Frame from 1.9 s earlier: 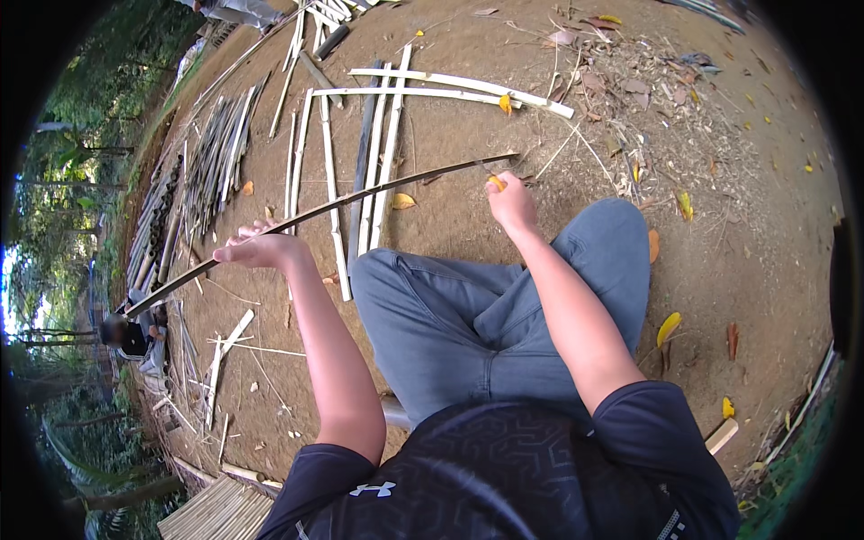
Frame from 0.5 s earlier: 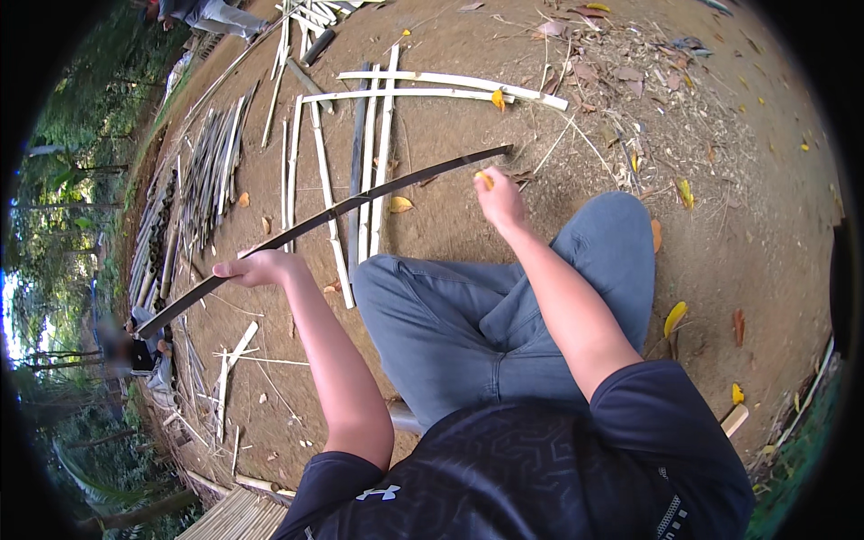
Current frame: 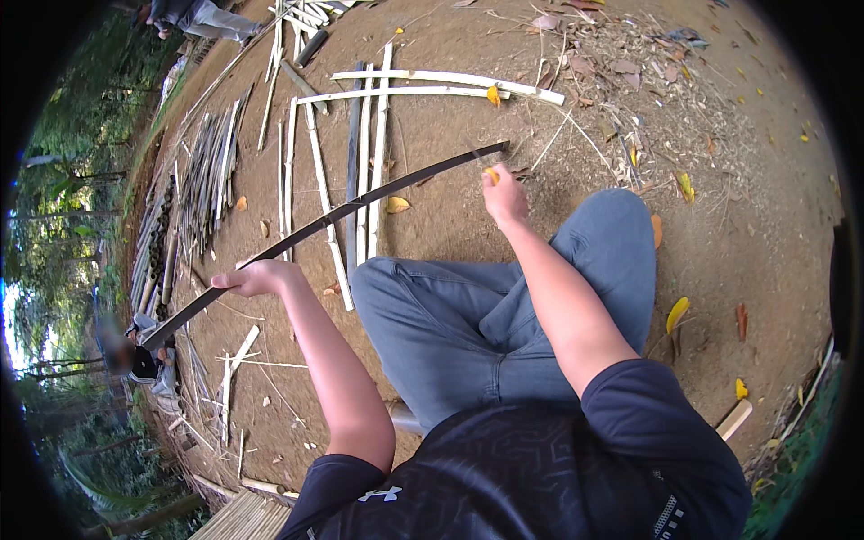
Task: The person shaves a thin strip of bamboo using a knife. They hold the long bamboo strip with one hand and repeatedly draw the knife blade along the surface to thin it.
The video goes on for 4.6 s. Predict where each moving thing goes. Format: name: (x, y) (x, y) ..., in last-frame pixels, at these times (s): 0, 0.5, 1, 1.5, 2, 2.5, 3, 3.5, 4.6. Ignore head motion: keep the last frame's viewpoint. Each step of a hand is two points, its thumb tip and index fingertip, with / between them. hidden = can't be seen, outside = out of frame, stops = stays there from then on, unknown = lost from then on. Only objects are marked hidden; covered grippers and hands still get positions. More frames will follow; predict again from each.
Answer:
yellow-handled knife: (486, 167) (503, 162) (512, 160) (504, 156) (495, 149) (489, 151) (444, 163) (490, 149) (434, 175)
right hand: (483, 175)/(491, 172) (502, 168)/(510, 171) (509, 164)/(515, 166) (497, 162)/(504, 163) (504, 161)/(510, 161) (493, 163)/(499, 163) (458, 176)/(463, 174) (494, 157)/(499, 158) (446, 182)/(449, 179)

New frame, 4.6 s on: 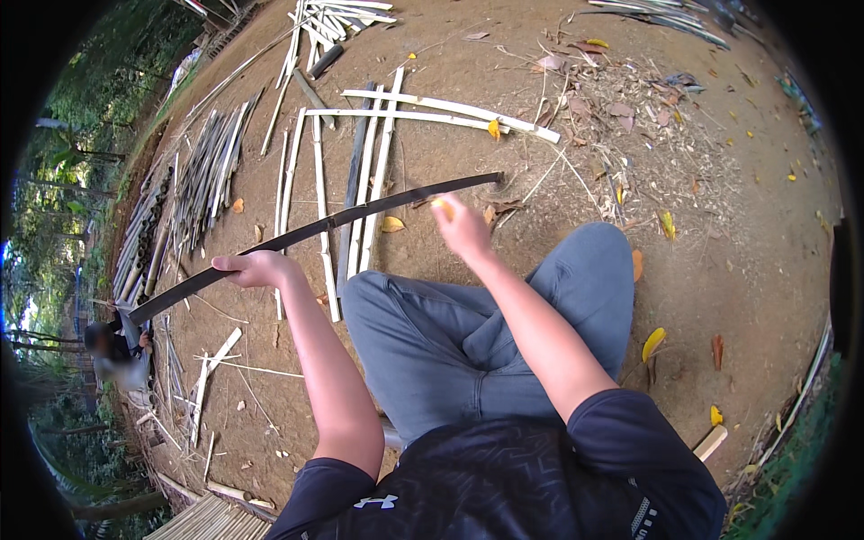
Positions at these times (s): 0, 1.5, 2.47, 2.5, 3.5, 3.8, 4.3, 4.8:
long dark-backed bamboo strip: (321, 225) (286, 215) (248, 195) (248, 194) (264, 179) (267, 184) (269, 183) (270, 192)
yellow-handled knife: (432, 198) (416, 193) (401, 199) (402, 198) (437, 185) (436, 183) (423, 184) (406, 191)
left hand: (214, 265)/(220, 265) (209, 234)/(220, 225) (233, 184)/(257, 179) (234, 182)/(256, 177) (238, 164)/(259, 162) (236, 171)/(252, 168) (229, 171)/(249, 169) (221, 186)/(243, 182)
right hand: (443, 206)/(445, 204) (431, 208)/(437, 210) (424, 217)/(436, 220) (424, 216)/(436, 219) (451, 200)/(460, 205) (453, 199)/(459, 206) (441, 204)/(450, 207) (427, 207)/(437, 210)

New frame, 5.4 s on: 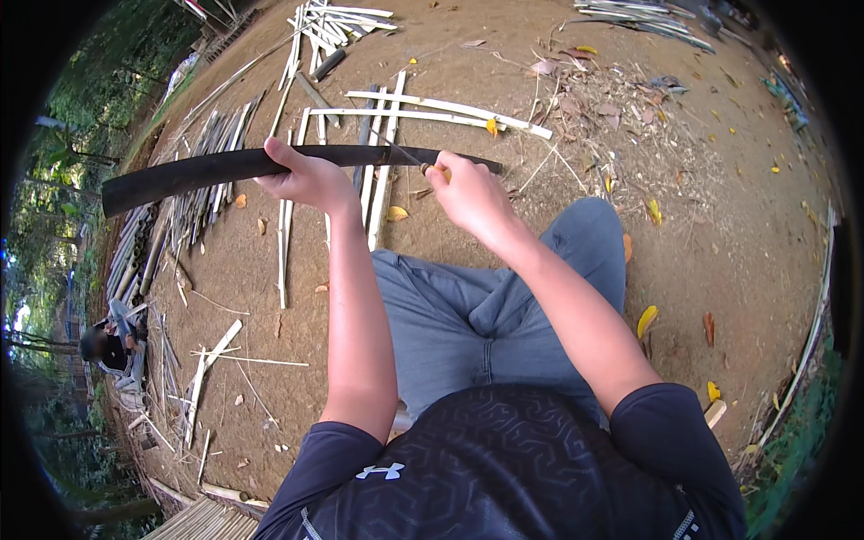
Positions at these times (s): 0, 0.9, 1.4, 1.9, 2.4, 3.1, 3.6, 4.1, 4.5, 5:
long dark-backed bamboo strip: (308, 157) (306, 161) (314, 167) (312, 165) (317, 172) (322, 174) (322, 173) (308, 167) stops
yellow-handled knife: (420, 163) (441, 163) (449, 167) (440, 173) (449, 175) (490, 172) (467, 169) (430, 164) (435, 170) (439, 168)
left hand: (268, 142)/(274, 149) (274, 143)/(278, 149) (261, 157)/(265, 162) (265, 154)/(272, 161) (257, 166)/(267, 169) (243, 176)/(249, 180) (241, 174)/(249, 179) (254, 158)/(260, 163) (273, 153)/(282, 158) (275, 155)/(285, 159)
right hand: (436, 172)/(445, 179) (455, 169)/(463, 179) (457, 170)/(465, 176) (459, 183)/(463, 189) (462, 187)/(467, 188) (495, 178)/(497, 176) (479, 179)/(480, 175) (450, 180)/(455, 183) (449, 182)/(457, 187) (465, 176)/(472, 182)

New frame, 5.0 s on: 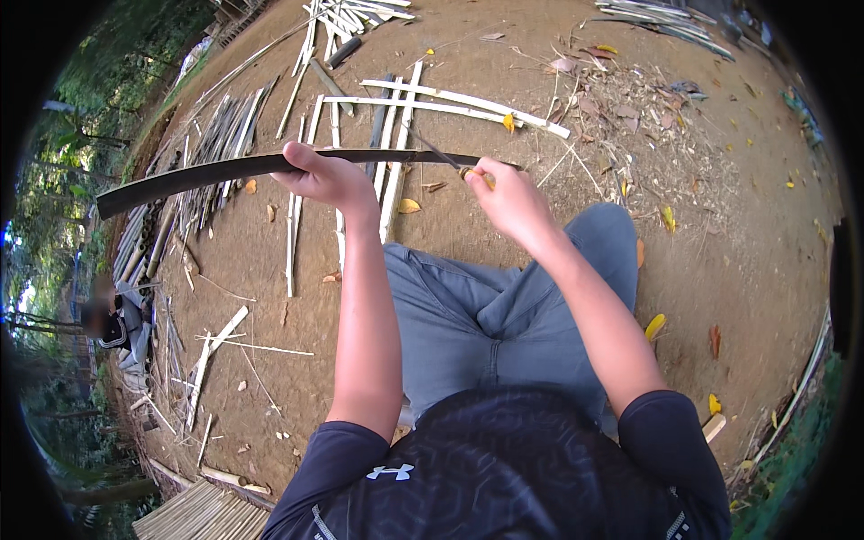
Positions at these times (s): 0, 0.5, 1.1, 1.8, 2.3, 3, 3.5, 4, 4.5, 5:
long dark-backed bamboo strip: (321, 157) (325, 170) (330, 175) (338, 175) (334, 172) (340, 163) (341, 164) (340, 166) (348, 162) (350, 155)
yellow-handled knife: (455, 165) (457, 172) (458, 176) (453, 187) (450, 177) (476, 182) (472, 185) (468, 186) (490, 188) (487, 184)
left hand: (284, 148)/(296, 151) (264, 169)/(293, 169) (261, 184)/(296, 173) (270, 194)/(304, 169) (274, 189)/(307, 161) (277, 182)/(312, 152) (271, 182)/(305, 155) (272, 188)/(303, 164) (269, 173)/(299, 157) (274, 157)/(302, 157)
right hand: (481, 175)/(488, 181) (477, 184)/(480, 191) (474, 186)/(482, 188) (469, 199)/(475, 205) (463, 187)/(467, 195) (490, 195)/(495, 202) (497, 192)/(499, 199) (486, 198)/(489, 200) (492, 193)/(496, 197) (482, 197)/(488, 199)

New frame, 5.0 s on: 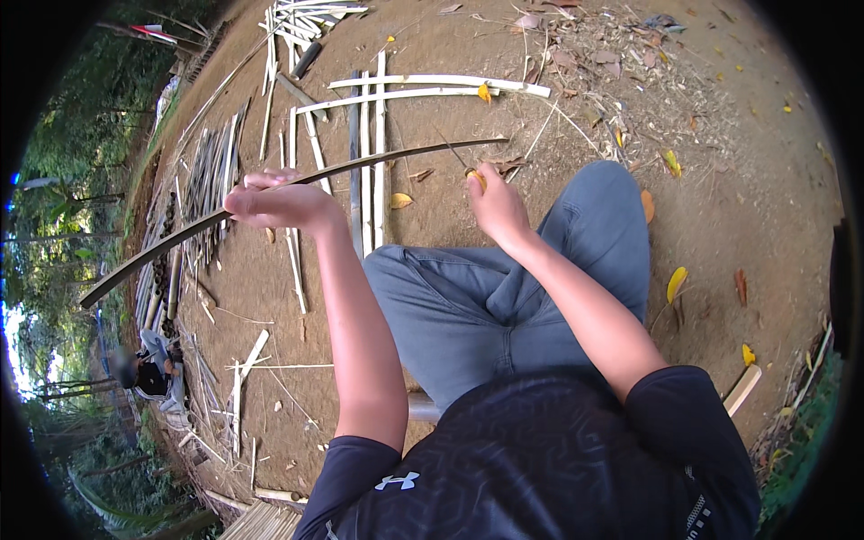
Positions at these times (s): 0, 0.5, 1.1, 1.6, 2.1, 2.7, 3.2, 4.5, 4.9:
long dark-backed bamboo strip: (302, 181) (306, 173) (311, 181) (309, 189) (309, 190) (316, 189) (317, 184) (300, 141) (286, 150)
yellow-handled knife: (466, 167) (454, 164) (477, 163) (456, 174) (465, 171) (473, 166) (497, 164) (476, 130) (393, 134)
left hand: (223, 210)/(259, 193) (216, 198)/(246, 192) (215, 230)/(250, 204) (217, 249)/(246, 201) (216, 250)/(248, 197) (216, 253)/(247, 204) (213, 247)/(247, 197) (213, 151)/(222, 151) (225, 151)/(228, 154)
right hand: (463, 182)/(470, 182) (461, 170)/(467, 177) (478, 165)/(482, 170) (472, 181)/(475, 185) (474, 173)/(477, 178) (483, 173)/(485, 172) (498, 168)/(501, 170) (479, 137)/(480, 145) (413, 142)/(423, 148)

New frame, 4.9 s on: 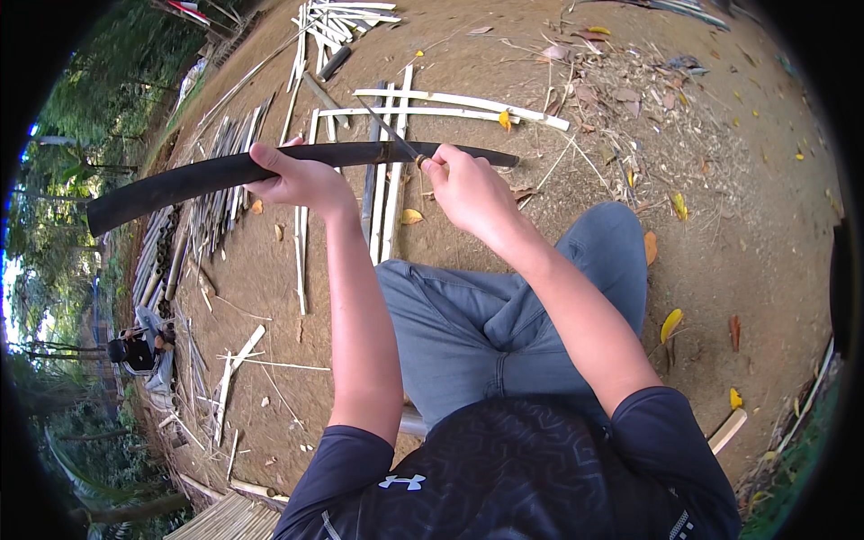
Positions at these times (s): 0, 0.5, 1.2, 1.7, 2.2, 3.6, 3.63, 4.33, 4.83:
long dark-backed bamboo strip: (311, 157) (300, 162) (308, 171) (316, 174) (323, 179) (336, 186) stops
yellow-handled knife: (414, 154) (443, 154) (441, 169) (453, 167) (490, 169) (470, 165) (472, 162) (518, 172) (530, 173)
left hand: (253, 150)/(253, 152) (259, 151)/(263, 153) (254, 172)/(256, 171) (250, 175)/(258, 175) (247, 184)/(247, 186) (234, 200)/(232, 207) stops
right hand: (432, 165)/(442, 171) (459, 159)/(464, 174) (464, 177)/(471, 180) (467, 175)/(469, 176) (488, 176)/(489, 173) (484, 177)/(486, 178) (487, 175)/(490, 176) (516, 173)/(519, 176) (527, 172)/(530, 175)

